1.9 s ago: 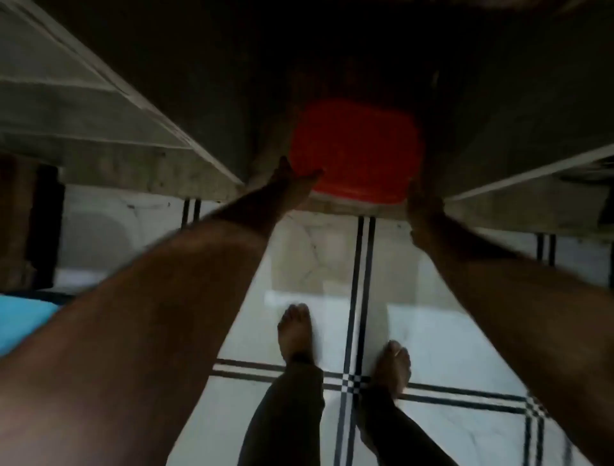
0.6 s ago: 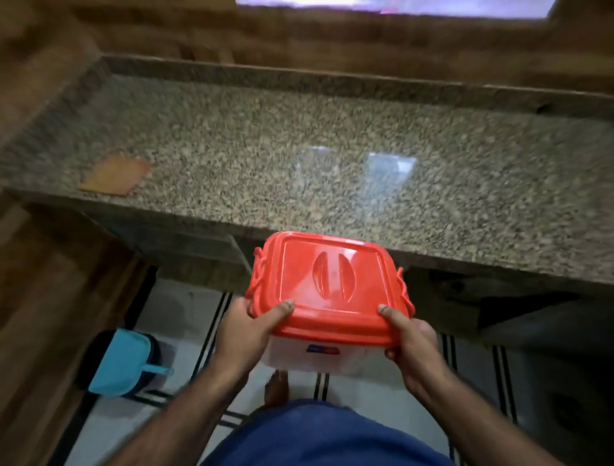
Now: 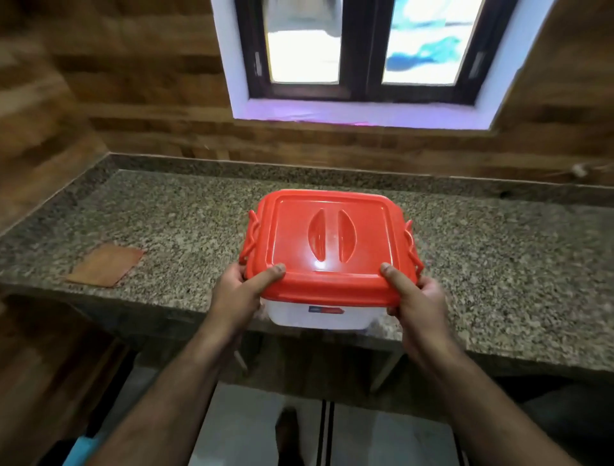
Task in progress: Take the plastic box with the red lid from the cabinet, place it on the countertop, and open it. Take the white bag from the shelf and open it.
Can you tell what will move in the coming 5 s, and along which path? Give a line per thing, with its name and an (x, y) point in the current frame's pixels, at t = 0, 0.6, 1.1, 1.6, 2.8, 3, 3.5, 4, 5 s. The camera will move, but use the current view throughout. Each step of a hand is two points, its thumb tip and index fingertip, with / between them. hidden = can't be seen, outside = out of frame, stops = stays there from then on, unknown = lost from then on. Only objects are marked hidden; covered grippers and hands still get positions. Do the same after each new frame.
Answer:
translucent plastic box: (326, 283) (290, 196) (280, 170) (280, 170) (280, 170) (290, 174) (299, 181) (304, 190) (297, 198)
red plastic lid: (331, 242) (309, 194) (310, 198) (310, 198) (374, 135) (398, 132) (399, 177) (399, 228) (369, 205)
left hand: (280, 269)/(267, 266) (266, 191)/(264, 210) (252, 184)/(250, 209) (248, 210)/(251, 222) (304, 216)/(306, 210) (311, 225)/(302, 229) (308, 221)/(302, 228) (308, 219)/(302, 229) (245, 152)/(248, 150)
right hand: (382, 265)/(393, 270) (354, 202)/(361, 220) (371, 193)/(368, 217) (372, 216)/(367, 227) (400, 146)/(435, 146) (420, 150)/(462, 150) (409, 204)/(426, 196) (399, 271)/(393, 262) (279, 124)/(292, 128)

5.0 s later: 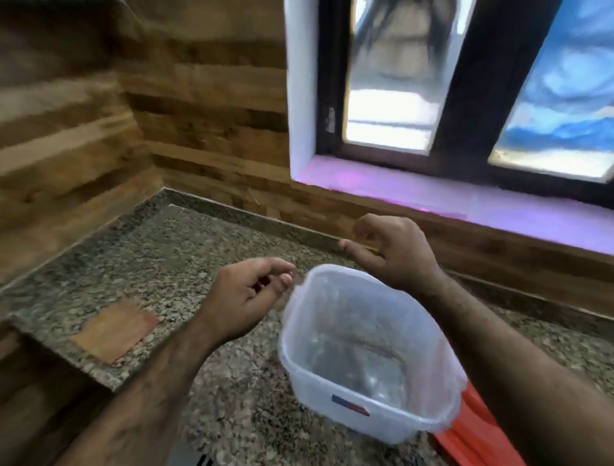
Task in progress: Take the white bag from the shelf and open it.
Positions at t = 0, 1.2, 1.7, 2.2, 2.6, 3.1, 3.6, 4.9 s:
white zip bag: hidden outside outside (116, 140) (200, 302) (205, 340) (203, 305) (204, 321)
left hand: (287, 275)/(292, 267) outside outside (26, 37)/(34, 52) (157, 271)/(160, 277) (168, 353)/(170, 355) (120, 349)/(124, 340) (178, 363)/(150, 382)
right hand: (344, 238)/(361, 240) outside outside (154, 56)/(151, 68) (233, 226)/(227, 231) (240, 277)/(236, 287) (131, 372)/(172, 369) (247, 259)/(258, 265)

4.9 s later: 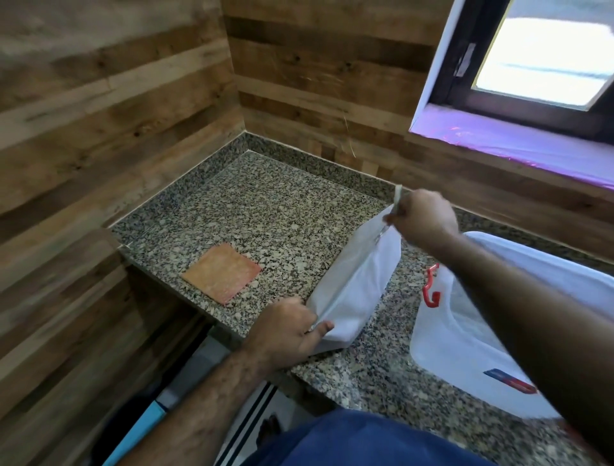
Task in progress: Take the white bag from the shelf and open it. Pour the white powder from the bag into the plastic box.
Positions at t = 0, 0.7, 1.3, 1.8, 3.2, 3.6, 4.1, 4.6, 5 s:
white zip bag: (357, 279) (353, 281) (348, 278) (332, 258) (453, 130) (526, 165) (562, 210) (569, 226) (559, 240)
left hand: (331, 317)/(302, 331) (310, 291)/(289, 315) (310, 255)/(300, 288) (290, 189)/(298, 233) outside/(384, 52) (476, 2)/(455, 76) (575, 23)/(520, 98) outside/(557, 118) outside/(613, 138)
right hand: (386, 217)/(397, 225) (361, 224)/(395, 246) (374, 228)/(387, 247) (345, 186)/(365, 218) (590, 41)/(583, 100) outside outside outside outside/(604, 272)

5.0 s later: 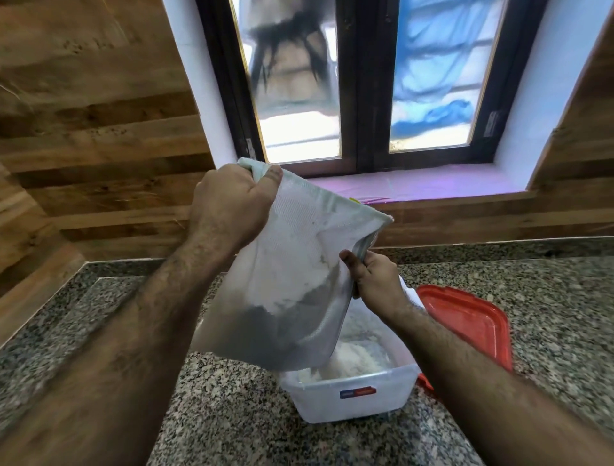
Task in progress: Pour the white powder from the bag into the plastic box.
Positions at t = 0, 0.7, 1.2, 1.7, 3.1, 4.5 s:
white zip bag: (288, 274) (302, 282) (294, 289) (305, 295) (319, 296) (327, 293)
left hand: (274, 158)/(262, 205) (329, 173)/(305, 198) (344, 193)/(305, 227) (217, 285)/(227, 302) (261, 242)/(239, 268) (260, 278)/(230, 226)
right hand: (343, 247)/(349, 274) (383, 259)/(412, 231) (354, 222)/(351, 231) (381, 252)/(372, 257) (329, 259)/(335, 243) (347, 236)/(360, 244)

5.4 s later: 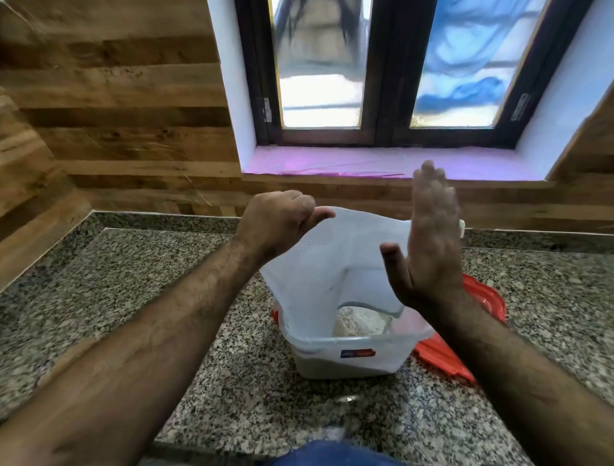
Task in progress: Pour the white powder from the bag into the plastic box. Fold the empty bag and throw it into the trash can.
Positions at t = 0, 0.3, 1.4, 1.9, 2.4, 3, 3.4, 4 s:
white zip bag: (341, 264) (339, 261) (354, 255) (365, 231) (357, 229) (317, 230) (294, 236) (205, 258)
left hand: (328, 205)/(294, 217) (330, 199)/(296, 209) (353, 222)/(319, 136) (359, 226)/(305, 141) (320, 177)/(254, 134) (226, 173)/(229, 183) (209, 213)/(223, 220) (134, 282)/(150, 281)
right hand: (380, 233)/(410, 177) (367, 238)/(384, 196) (392, 187)/(427, 204) (397, 175)/(440, 190) (400, 168)/(438, 188) (380, 156)/(409, 134) (367, 218)/(365, 222) (265, 184)/(264, 189)

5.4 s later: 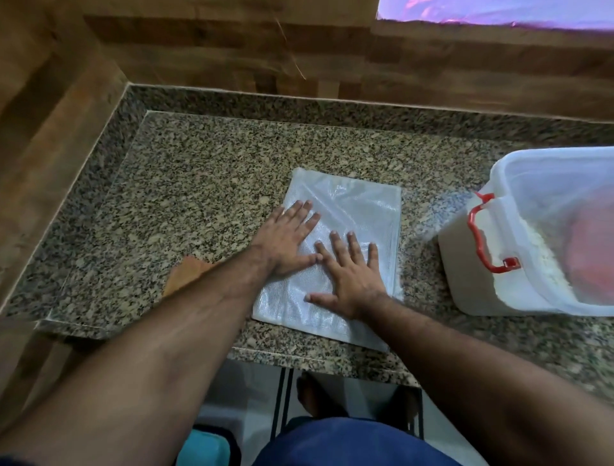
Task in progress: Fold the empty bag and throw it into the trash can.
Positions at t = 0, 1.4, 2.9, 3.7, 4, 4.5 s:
translucent plastic box: (542, 235) (570, 248) (612, 275) stops
red plastic lid: (595, 248) (595, 248) (530, 122) (486, 205) stops
white zip bag: (331, 255) (343, 264) stops
left hand: (325, 254)/(318, 210) (576, 235)/(547, 211) outside/(608, 99) (589, 192)/(505, 162) (593, 192)/(488, 168) (610, 210)/(514, 209)
right hand: (306, 294)/(320, 241) outside outside outside outside outside

